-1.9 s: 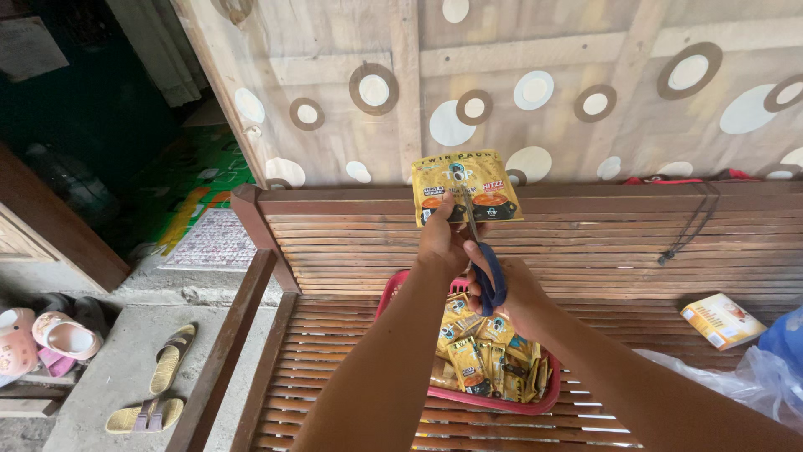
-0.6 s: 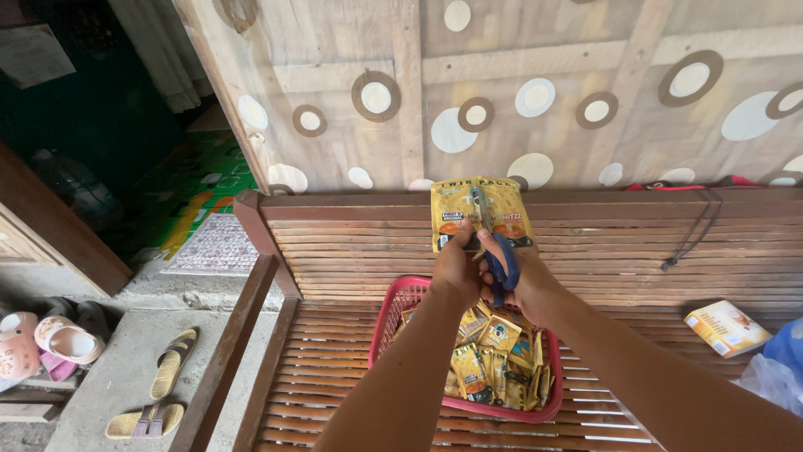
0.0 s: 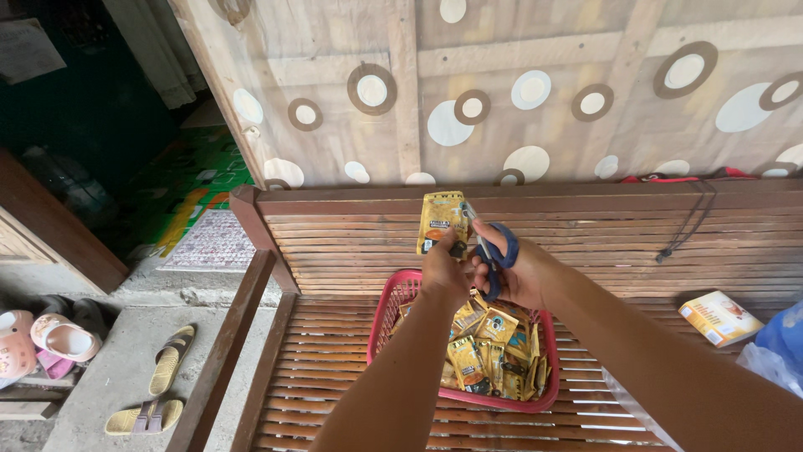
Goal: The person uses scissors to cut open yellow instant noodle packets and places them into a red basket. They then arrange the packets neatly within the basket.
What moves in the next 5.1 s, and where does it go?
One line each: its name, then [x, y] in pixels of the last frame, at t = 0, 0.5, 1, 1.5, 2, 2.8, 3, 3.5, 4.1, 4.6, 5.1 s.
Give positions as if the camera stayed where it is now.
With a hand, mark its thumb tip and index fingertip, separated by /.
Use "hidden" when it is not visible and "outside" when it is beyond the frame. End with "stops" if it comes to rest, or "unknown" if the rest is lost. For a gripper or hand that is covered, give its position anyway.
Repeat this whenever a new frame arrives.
blue-handled scissors: [487, 249] [488, 237] [490, 238] [490, 229] [493, 235] [492, 240] [501, 232] [511, 249] [502, 268] [484, 258] [497, 279]
left hand: [450, 228]/[466, 234] [442, 219]/[471, 230] [452, 220]/[477, 234] [439, 220]/[447, 218] [454, 219]/[476, 228] [449, 229]/[477, 229] [447, 229]/[468, 228] [463, 234]/[455, 237] [452, 259]/[449, 263] [434, 291]/[437, 294] [457, 278]/[455, 280]
right hand: [477, 221]/[479, 258] [482, 206]/[479, 241] [481, 210]/[482, 245] [483, 198]/[482, 229] [485, 206]/[485, 235] [481, 213]/[483, 242] [490, 209]/[494, 237] [500, 228]/[505, 254] [487, 263]/[486, 273] [470, 253]/[474, 261] [486, 275]/[488, 286]

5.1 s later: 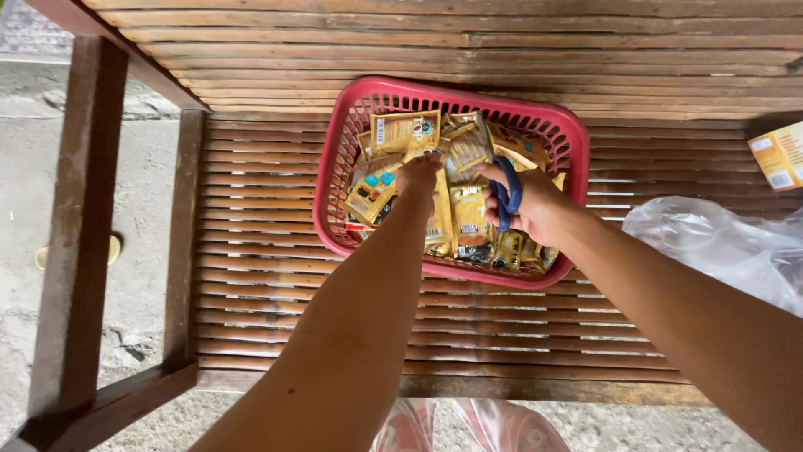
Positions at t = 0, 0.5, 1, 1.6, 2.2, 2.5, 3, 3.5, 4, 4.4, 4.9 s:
blue-handled scissors: [498, 176] [496, 195] [509, 209] [508, 227] [521, 237] [525, 242] [573, 211] [584, 174] [569, 199] [521, 205] [527, 152]
yellow twin-pack sachet: hidden hidden hidden hidden [458, 177] [459, 198] [455, 182] [430, 184] [368, 118] outside outside
left hand: [433, 168]/[431, 169] [477, 215]/[489, 197] [413, 221]/[401, 202] [456, 218]/[444, 201] [432, 166]/[440, 176] [430, 187]/[448, 196] [390, 180]/[435, 188] [443, 223]/[442, 215] [389, 155]/[395, 164] [378, 14]/[388, 23] outside
right hand: [480, 171]/[482, 188] [481, 188]/[484, 204] [495, 203]/[499, 221] [495, 224]/[499, 240] [508, 224]/[511, 247] [509, 225]/[512, 246] [535, 234]/[542, 231] [540, 217]/[546, 206] [554, 186]/[543, 231] [528, 188]/[496, 260] [528, 108]/[495, 194]

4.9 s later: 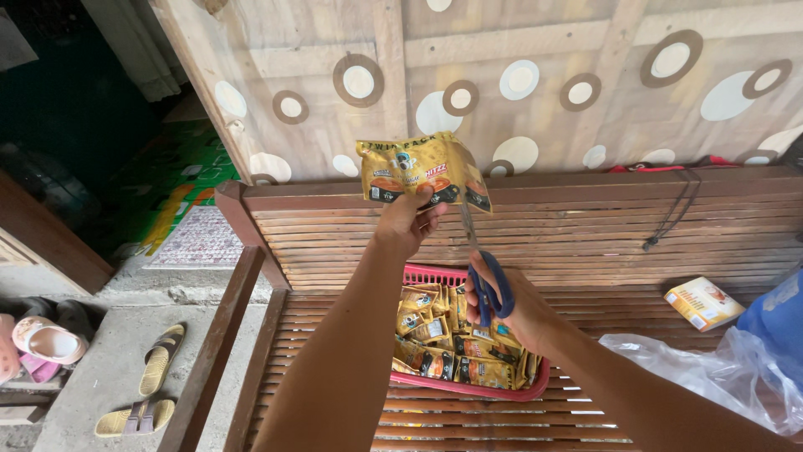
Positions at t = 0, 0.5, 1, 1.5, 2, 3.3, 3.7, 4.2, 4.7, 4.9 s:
blue-handled scissors: [483, 269] [485, 269] [485, 271] [485, 263] [486, 254] [499, 242] [498, 241] [483, 252] [462, 272] [463, 267]
yellow twin-pack sachet: [414, 171] [415, 172] [416, 179] [423, 181] [431, 184] [440, 210] [437, 213] [409, 189] [426, 160] [434, 161]
left hand: [429, 186]/[429, 187] [429, 190]/[429, 190] [426, 195]/[428, 194] [435, 197]/[435, 195] [442, 203]/[442, 200] [458, 228]/[460, 228] [418, 209]/[420, 221] [400, 192]/[411, 199] [413, 168]/[426, 174] [418, 170]/[433, 175]
right hand: [480, 252]/[472, 288] [484, 252]/[471, 289] [480, 255]/[480, 291] [480, 247]/[474, 283] [479, 237]/[474, 270] [491, 216]/[487, 249] [491, 223]/[489, 252] [475, 236]/[473, 269] [452, 258]/[456, 294] [453, 253]/[457, 289]

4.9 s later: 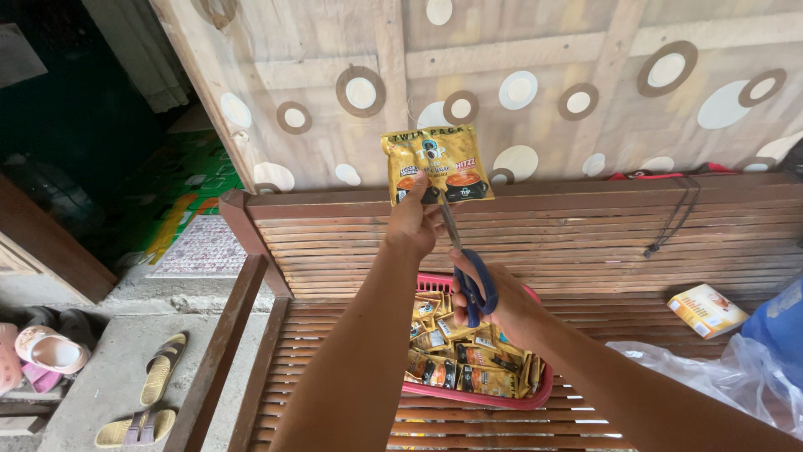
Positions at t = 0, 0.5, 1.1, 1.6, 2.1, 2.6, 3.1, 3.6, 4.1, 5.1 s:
blue-handled scissors: [465, 267] [469, 267] [476, 253] [474, 249] [485, 237] [491, 225] [488, 225] [494, 227] [501, 245] [478, 268]
yellow twin-pack sachet: [437, 164] [444, 170] [456, 175] [461, 174] [471, 195] [480, 201] [478, 204] [477, 347] [477, 347] hidden
left hand: [421, 174]/[435, 179] [426, 177]/[437, 184] [437, 182]/[446, 189] [429, 182]/[439, 188] [452, 195]/[464, 209] [462, 206]/[475, 221] [462, 203]/[476, 218] [455, 224]/[447, 231] [444, 236]/[442, 239] [448, 308]/[448, 287]
right hand: [456, 253]/[459, 290] [457, 253]/[462, 289] [464, 238]/[468, 272] [463, 237]/[468, 271] [474, 221]/[471, 247] [481, 204]/[474, 231] [477, 204]/[473, 227] [481, 209]/[484, 239] [487, 237]/[493, 258] [467, 273]/[472, 287]

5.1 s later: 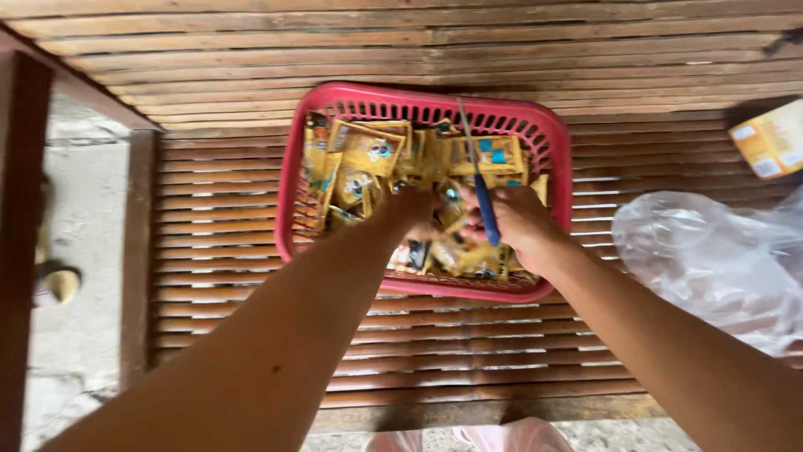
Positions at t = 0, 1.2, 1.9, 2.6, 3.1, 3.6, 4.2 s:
blue-handled scissors: [481, 186] [491, 226] [489, 219] [473, 257] [524, 227] [541, 208] [554, 217]
red plastic basket: [424, 192] [424, 192] [424, 192] [424, 192] [452, 176] [455, 208] [454, 231]
yellow and brown single sachet: hidden [456, 221] [455, 208] [430, 243] [457, 251] [480, 228] [477, 231]
left hand: [435, 232]/[437, 204] [447, 199]/[441, 211] [433, 179]/[440, 189] [423, 231]/[425, 230] [456, 237]/[453, 244] [479, 216]/[475, 224] [476, 217]/[473, 224]
right hand: [465, 193]/[469, 211] [482, 228]/[485, 240] [489, 225]/[493, 237] [474, 264]/[490, 264] [526, 236]/[538, 228] [544, 217]/[553, 209] [560, 215]/[554, 210]

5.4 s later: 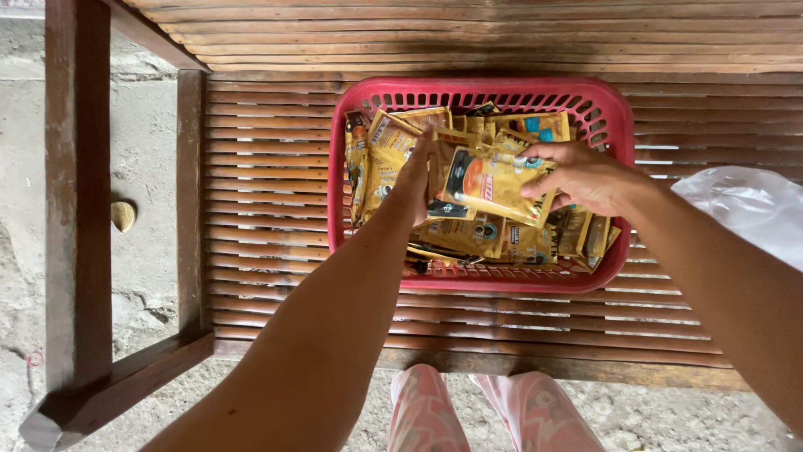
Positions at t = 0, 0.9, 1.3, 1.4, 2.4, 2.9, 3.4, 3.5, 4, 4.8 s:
yellow sachet with orange cup picture: [497, 183] [461, 174] [458, 170] [462, 171] [475, 207] [435, 193] [414, 200] [412, 201] [457, 214] [445, 204]
yellow single sachet: [518, 153] [511, 174] [504, 168] [498, 159] [490, 176] hidden hidden hidden hidden hidden
yellow and brown single sachet: [467, 231] [467, 231] [467, 231] [467, 231] [467, 231] [467, 231] [472, 229] [474, 213] [463, 204] [421, 186]
left hand: [430, 128]/[444, 152] [468, 161]/[436, 164] [458, 156]/[458, 170] [463, 157]/[461, 166] [493, 179]/[470, 188] [434, 168]/[433, 182] [404, 174]/[412, 185] [405, 180]/[403, 190] [441, 158]/[453, 178] [422, 173]/[418, 181]
right hand: [523, 198]/[516, 163] [514, 176]/[526, 182] [509, 167]/[507, 158] [505, 157]/[505, 142] [474, 130]/[481, 131] [524, 205]/[535, 203] [494, 233]/[501, 228] [502, 219]/[508, 203] [474, 139]/[467, 155] [485, 193]/[492, 199]

